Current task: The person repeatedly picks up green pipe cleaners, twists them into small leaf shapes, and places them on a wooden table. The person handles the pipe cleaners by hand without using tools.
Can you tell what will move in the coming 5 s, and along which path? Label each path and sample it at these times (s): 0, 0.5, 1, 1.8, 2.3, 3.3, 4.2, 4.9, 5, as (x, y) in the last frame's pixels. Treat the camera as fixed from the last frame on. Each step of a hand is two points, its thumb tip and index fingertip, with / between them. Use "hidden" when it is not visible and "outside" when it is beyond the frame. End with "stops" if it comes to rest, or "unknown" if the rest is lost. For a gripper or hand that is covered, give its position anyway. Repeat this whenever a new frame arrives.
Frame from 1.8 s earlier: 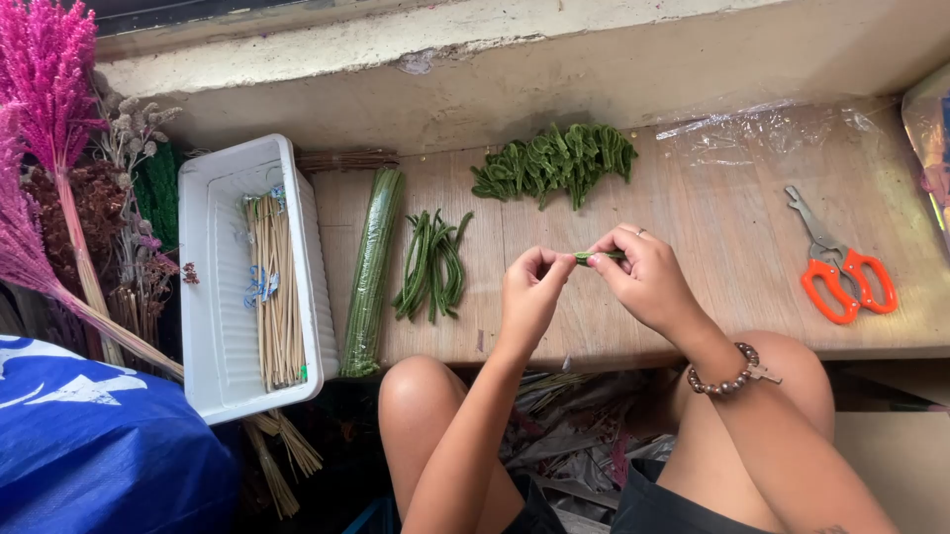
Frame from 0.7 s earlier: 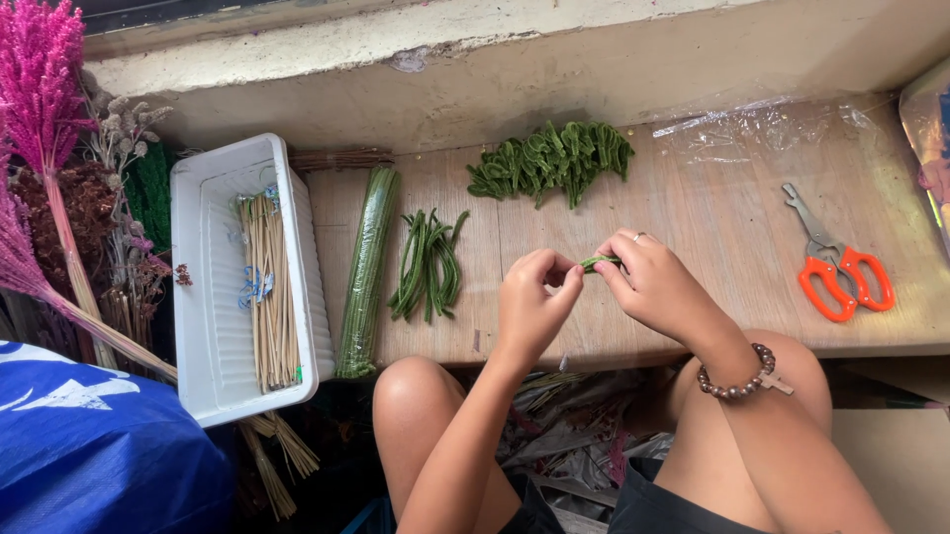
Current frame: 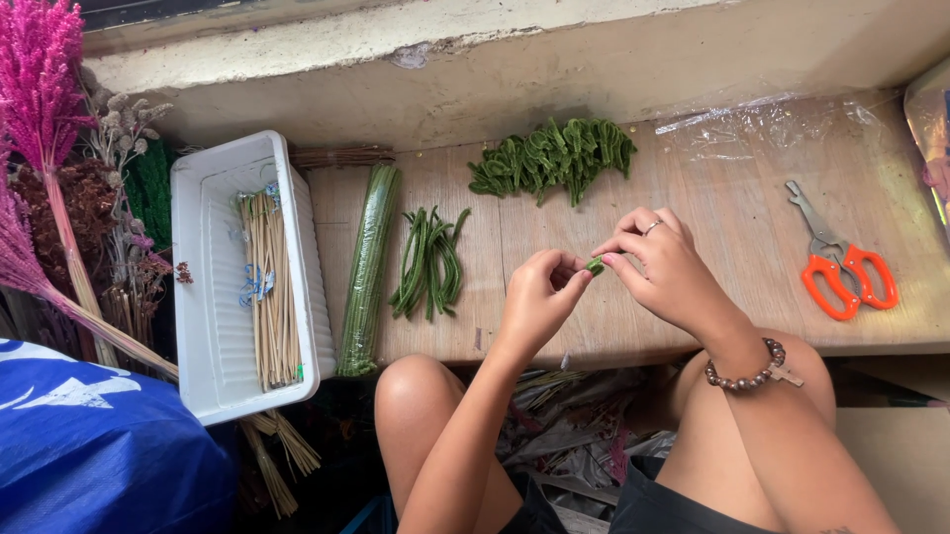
green pipe cleaner: (594, 267) (593, 256) (594, 255) (588, 256) (575, 249) (583, 269) (577, 248) stops
left hand: (586, 274)/(582, 272) (587, 261)/(582, 259) (589, 257)/(583, 257) (590, 260)/(585, 256) (577, 251)/(570, 249) (584, 273)/(575, 264) (572, 249)/(570, 250) stops
right hand: (607, 257)/(609, 258) (606, 258)/(599, 255) (600, 251)/(595, 248) (590, 250)/(587, 245) (586, 257)/(579, 242) (593, 273)/(584, 246) (588, 251)/(592, 252) (581, 250)/(579, 249) (583, 249)/(577, 250)

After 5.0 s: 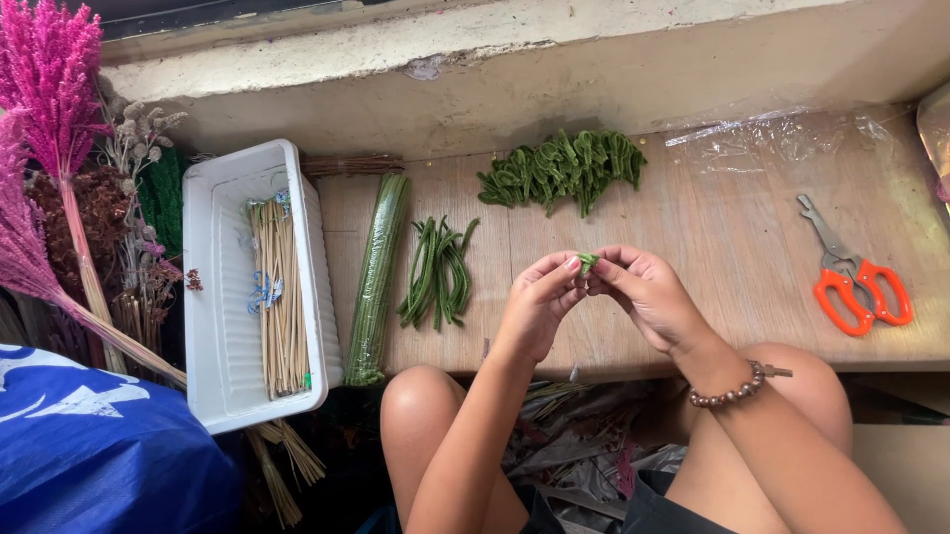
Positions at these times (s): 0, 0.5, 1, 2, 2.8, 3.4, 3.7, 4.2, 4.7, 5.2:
green pipe cleaner: (586, 263) (590, 278) (595, 265) (592, 255) (589, 259) (594, 260) (590, 273) (579, 244) (578, 238) (589, 240)
left hand: (578, 258)/(585, 258) (582, 278)/(580, 276) (596, 268)/(594, 268) (591, 254)/(595, 249) (592, 258)/(591, 252) (593, 259)/(588, 256) (591, 274)/(585, 270) (584, 257)/(585, 246) (586, 247)/(587, 250) (593, 251)/(590, 247)

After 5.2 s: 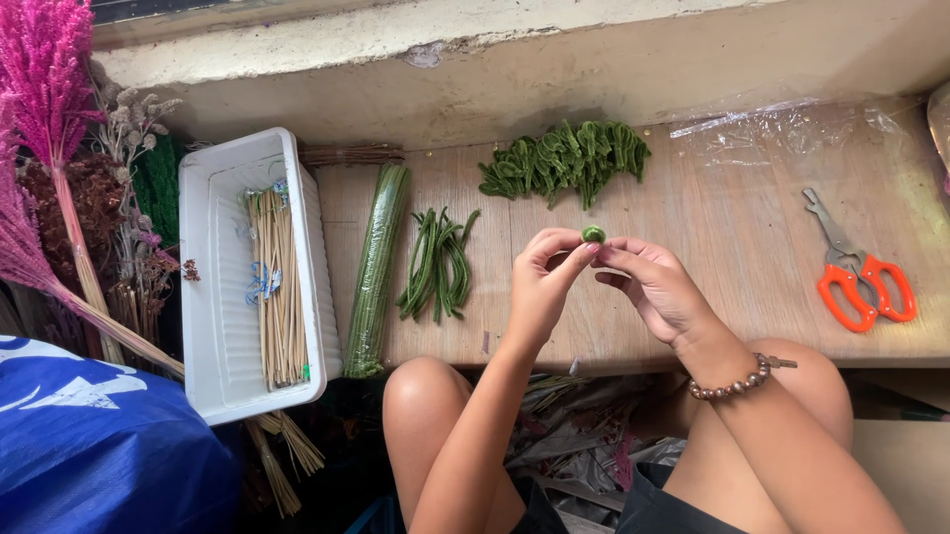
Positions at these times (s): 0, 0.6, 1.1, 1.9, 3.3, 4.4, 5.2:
green pipe cleaner: (592, 234) (601, 246) (581, 233) (602, 188) hidden hidden hidden
green pipe cleaner: hidden hidden hidden hidden hidden (559, 247) (585, 242)
left hand: (596, 245)/(593, 241) (606, 257)/(607, 258) (586, 239)/(588, 241) (571, 229)/(568, 226) (432, 278)/(417, 276) (541, 257)/(540, 254) (580, 253)/(580, 251)
right hand: (602, 251)/(596, 251) (602, 262)/(590, 266) (597, 254)/(599, 253) (606, 215)/(608, 221) (594, 266)/(592, 217) (581, 242)/(581, 242) (590, 242)/(592, 234)

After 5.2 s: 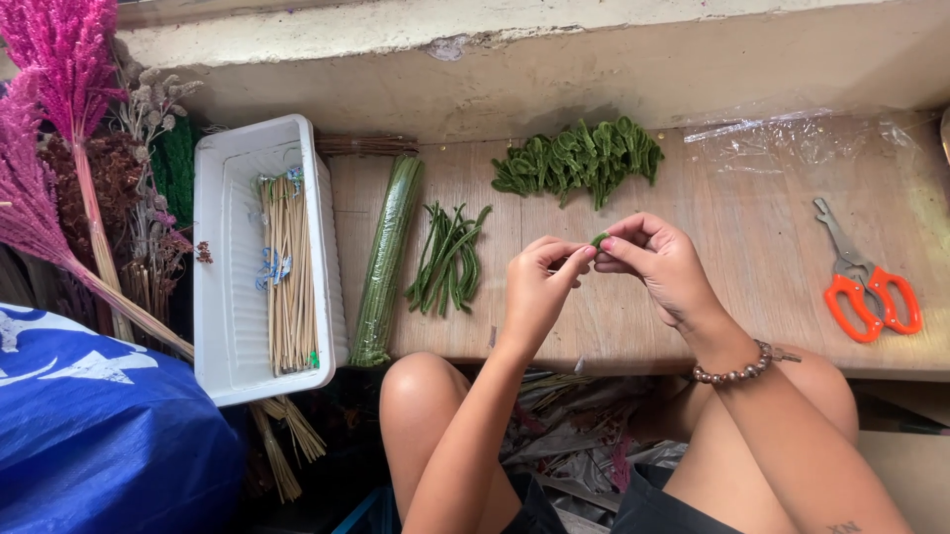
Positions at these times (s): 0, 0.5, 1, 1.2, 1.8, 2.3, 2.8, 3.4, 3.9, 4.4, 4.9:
green pipe cleaner: (598, 240) (588, 254) (590, 257) (586, 262) (575, 279) (604, 278) (616, 265) (592, 200) (583, 204) (598, 243) (591, 239)
left hand: (593, 251)/(593, 249) (584, 255)/(584, 263) (586, 255)/(586, 270) (583, 250)/(589, 265) (586, 249)/(594, 235) (596, 253)/(599, 241) (598, 249)/(592, 241) (588, 238)/(590, 244) (589, 245)/(591, 244) (592, 244)/(587, 249) (580, 235)/(578, 240)
right hand: (603, 241)/(605, 233) (598, 254)/(589, 247) (599, 257)/(598, 255) (596, 260)/(595, 252) (603, 235)/(605, 227) (609, 234)/(614, 228) (607, 237)/(612, 237) (599, 247)/(600, 246) (598, 246)/(600, 251) (609, 232)/(598, 228) (604, 245)/(596, 240)

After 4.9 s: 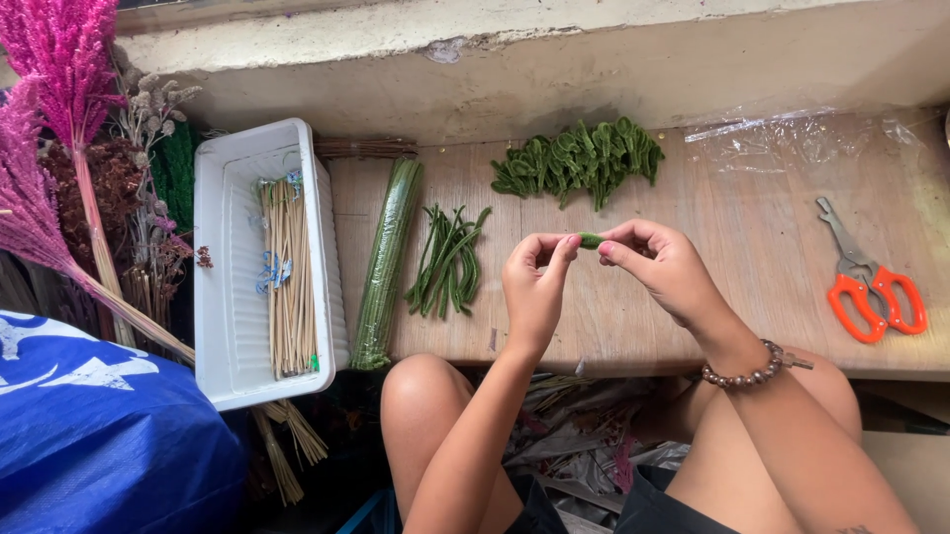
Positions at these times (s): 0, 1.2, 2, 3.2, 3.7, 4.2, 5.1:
green pipe cleaner: (589, 240) (608, 260) (601, 250) (580, 240) (585, 261) (588, 249) (589, 271)
left hand: (578, 237)/(576, 241) (586, 270)/(589, 270) (593, 252)/(591, 250) (582, 239)/(583, 240) (586, 264)/(585, 255) (580, 246)/(582, 243) (587, 273)/(588, 270)
right hand: (603, 247)/(595, 241) (603, 267)/(604, 263) (613, 245)/(606, 241) (585, 247)/(591, 228) (596, 269)/(596, 248) (598, 262)/(602, 248) (595, 271)/(598, 243)

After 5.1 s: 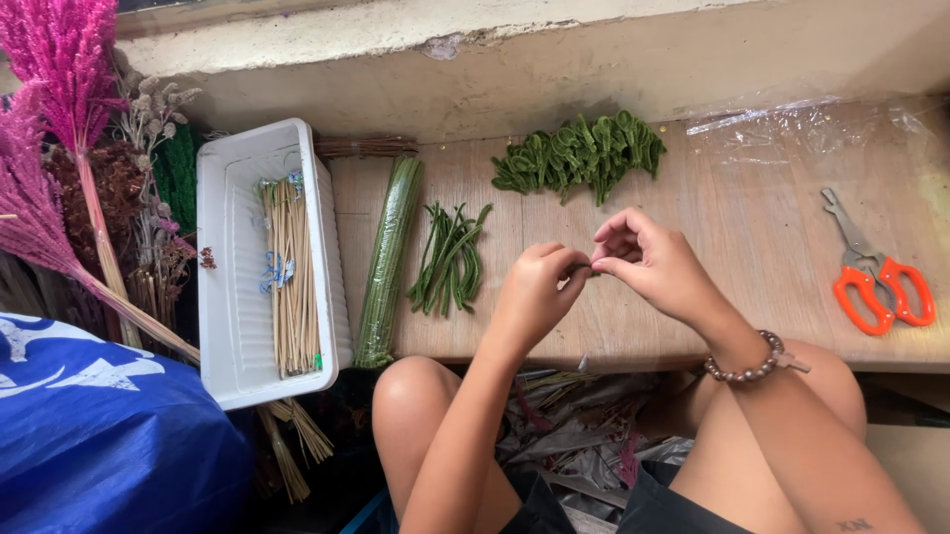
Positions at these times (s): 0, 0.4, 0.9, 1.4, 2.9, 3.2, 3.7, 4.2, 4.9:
green pipe cleaner: (588, 267) (577, 253) (580, 232) (578, 236) (584, 260) (574, 250) (578, 224) (593, 228) (632, 137)
left hand: (586, 269)/(587, 266) (586, 256)/(584, 251) (571, 235)/(574, 231) (582, 235)/(588, 234) (578, 260)/(580, 262) (582, 247)/(586, 242) (587, 238)/(592, 238) (599, 243)/(601, 255) (567, 244)/(578, 250)
right hand: (594, 267)/(597, 239) (599, 250)/(612, 224) (610, 230)/(612, 209) (595, 241)/(593, 240) (598, 259)/(608, 256) (599, 255)/(607, 253) (587, 245)/(583, 246) (592, 228)/(588, 230) (634, 153)/(636, 145)

